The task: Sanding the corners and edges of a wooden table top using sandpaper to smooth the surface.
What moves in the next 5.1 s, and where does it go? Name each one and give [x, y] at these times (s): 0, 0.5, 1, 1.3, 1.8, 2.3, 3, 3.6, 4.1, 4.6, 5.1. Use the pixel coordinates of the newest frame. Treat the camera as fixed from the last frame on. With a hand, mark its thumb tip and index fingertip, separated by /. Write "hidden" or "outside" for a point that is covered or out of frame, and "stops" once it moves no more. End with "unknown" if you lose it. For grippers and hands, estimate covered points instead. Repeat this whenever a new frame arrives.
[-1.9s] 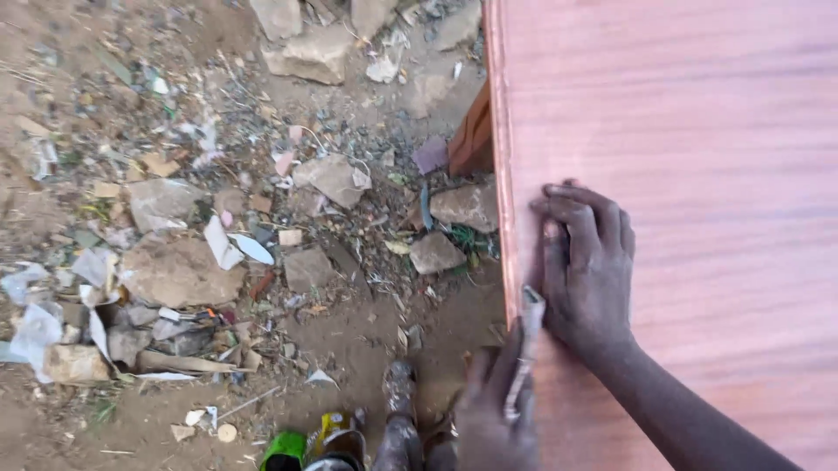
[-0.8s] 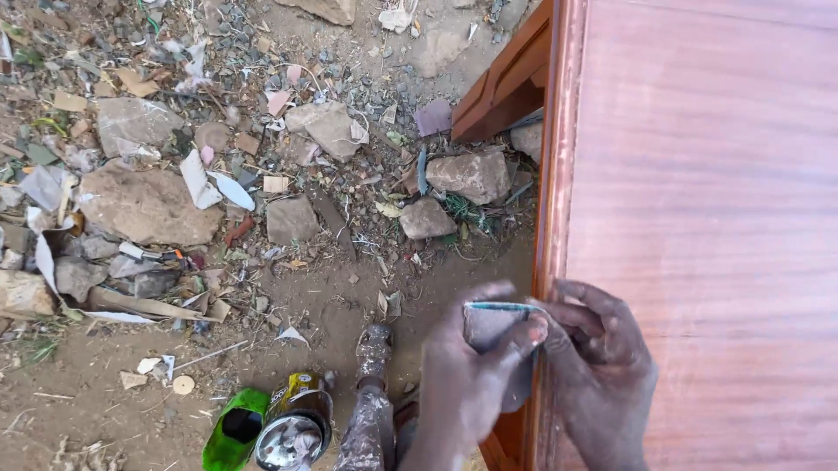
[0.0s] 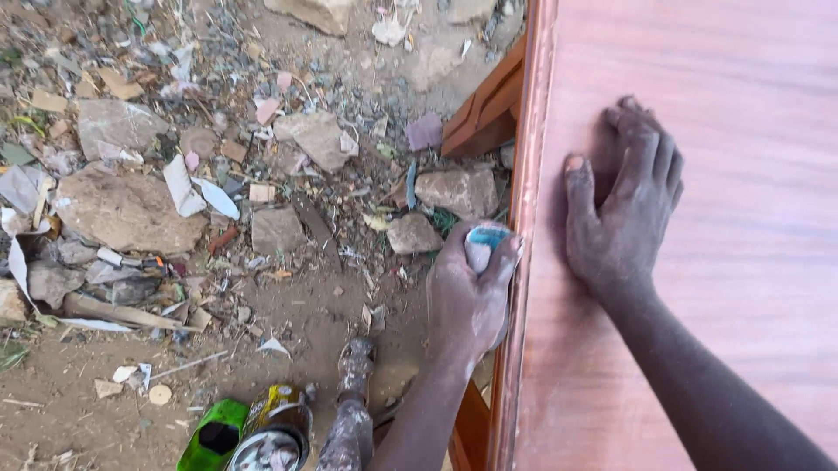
folded grey and teal sandpaper: [483, 247] [493, 194] [487, 198] [484, 199] [480, 243] [492, 150] [511, 130] [509, 198] [502, 118] [509, 90] [509, 56]
left hand: [516, 238]/[505, 235] [516, 179]/[502, 161] [520, 187]/[515, 186] [513, 185]/[503, 176] [510, 226]/[501, 226] [523, 133]/[519, 136] [528, 114]/[513, 121] [524, 185]/[502, 181] [528, 110]/[507, 108] [534, 79]/[514, 84] [538, 40]/[510, 35]
right hand: [577, 160]/[611, 113] [572, 149]/[606, 108] [572, 149]/[604, 108] [574, 146]/[608, 107] [572, 151]/[607, 107] [566, 147]/[608, 98] [575, 112]/[606, 61] [574, 119]/[601, 66] [573, 114]/[601, 64] [566, 97]/[609, 45] [566, 63]/[608, 13]

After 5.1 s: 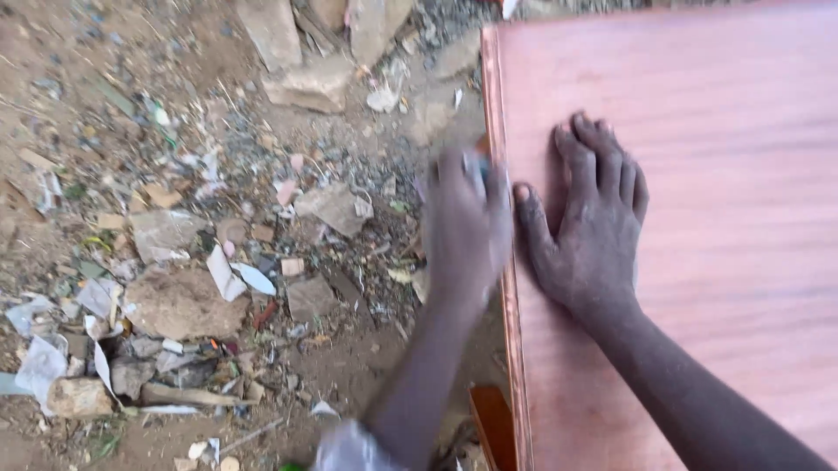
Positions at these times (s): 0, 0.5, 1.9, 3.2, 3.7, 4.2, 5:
folded grey and teal sandpaper: [475, 171] [467, 98] [459, 223] [470, 172] [467, 108] [475, 27] [499, 282]
left hand: [498, 159]/[475, 147] [484, 86]/[462, 91] [469, 216]/[450, 193] [498, 153]/[482, 169] [499, 95]/[477, 111] [485, 2]/[488, 50] [509, 273]/[501, 274]
right hand: [523, 190]/[560, 129] [526, 167]/[561, 108] [526, 171]/[560, 119] [529, 171]/[560, 123] [532, 172]/[538, 115] [531, 175]/[520, 129] [527, 172]/[524, 128]

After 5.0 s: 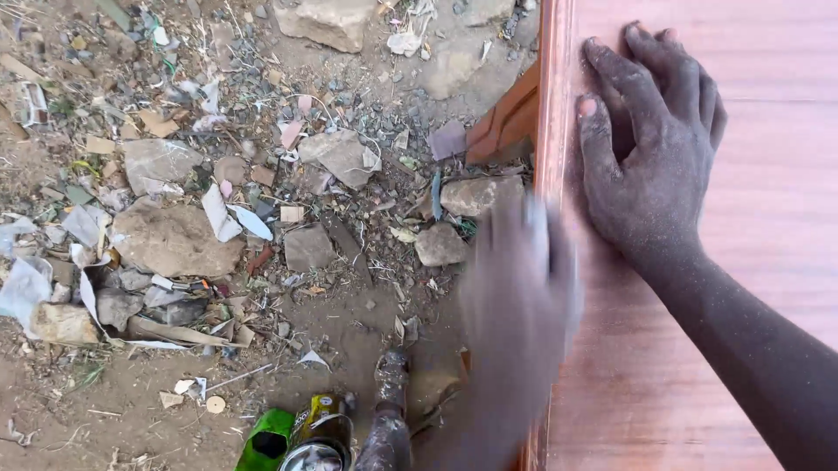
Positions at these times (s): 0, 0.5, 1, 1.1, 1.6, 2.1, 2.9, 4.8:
folded grey and teal sandpaper: [537, 229] [519, 224] [523, 204] [527, 349] [536, 335] [530, 230] [522, 196] hidden
left hand: [551, 220]/[539, 221] [543, 221]/[529, 229] [540, 192]/[539, 210] [546, 338]/[536, 344] [549, 318]/[535, 325] [550, 213]/[531, 230] [550, 181]/[529, 192] unknown
right hand: [590, 102]/[592, 51] [585, 107]/[593, 70] [591, 102]/[623, 126] [587, 108]/[600, 55] [587, 106]/[602, 51] [582, 112]/[594, 54] [586, 106]/[591, 50] [590, 106]/[609, 43]

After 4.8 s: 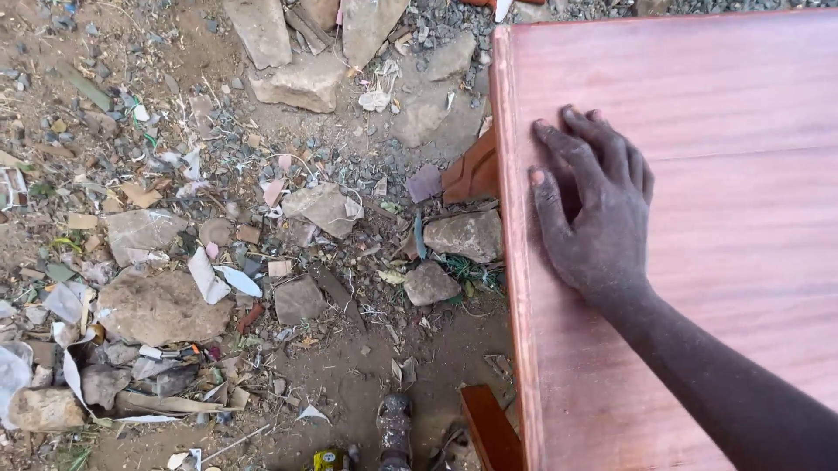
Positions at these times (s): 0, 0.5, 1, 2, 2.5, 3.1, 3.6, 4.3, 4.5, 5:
folded grey and teal sandpaper: hidden [495, 433] outside outside [522, 388] outside outside outside outside outside
right hand: [536, 176]/[544, 124] [559, 176]/[575, 174] [580, 464]/[578, 394] outside/[584, 441] outside/[582, 441] outside/[582, 451] stops

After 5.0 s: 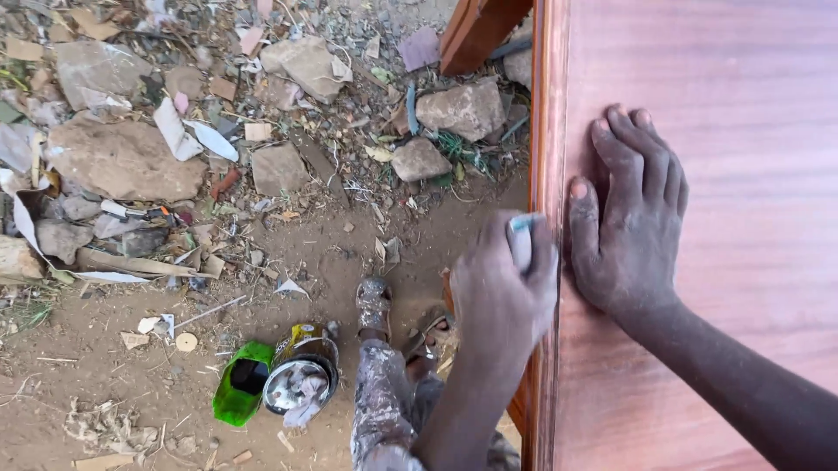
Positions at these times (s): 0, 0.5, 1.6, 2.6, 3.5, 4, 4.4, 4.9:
folded grey and teal sandpaper: [521, 242] [519, 180] [523, 250] [511, 217] outside outside outside outside
left hand: [550, 238]/[534, 245] [544, 177]/[533, 188] [548, 222]/[534, 233] [539, 175]/[521, 191] outside outside outside outside
right hand: [586, 180]/[601, 125] [585, 184]/[594, 136] [597, 192]/[598, 146] outside outside outside outside outside

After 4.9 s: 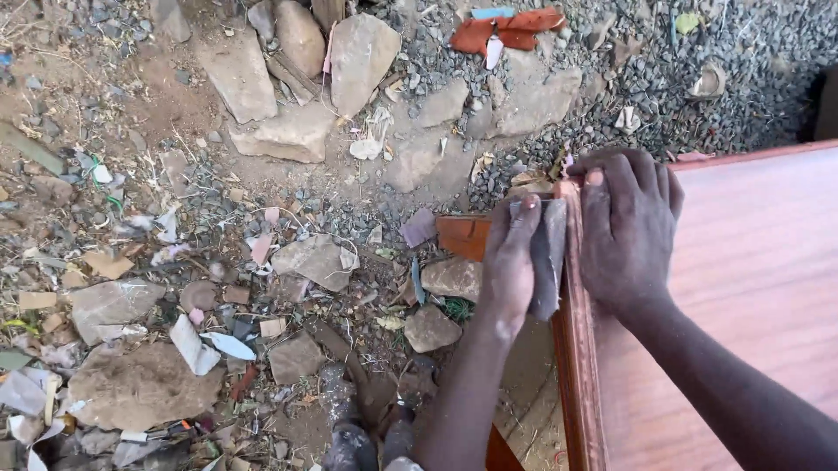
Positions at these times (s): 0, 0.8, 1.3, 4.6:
folded grey and teal sandpaper: [547, 251] [534, 232] [531, 229] [566, 438]
left hand: [533, 209]/[543, 201] [544, 207]/[548, 220] [546, 200]/[550, 212] [583, 432]/[584, 415]

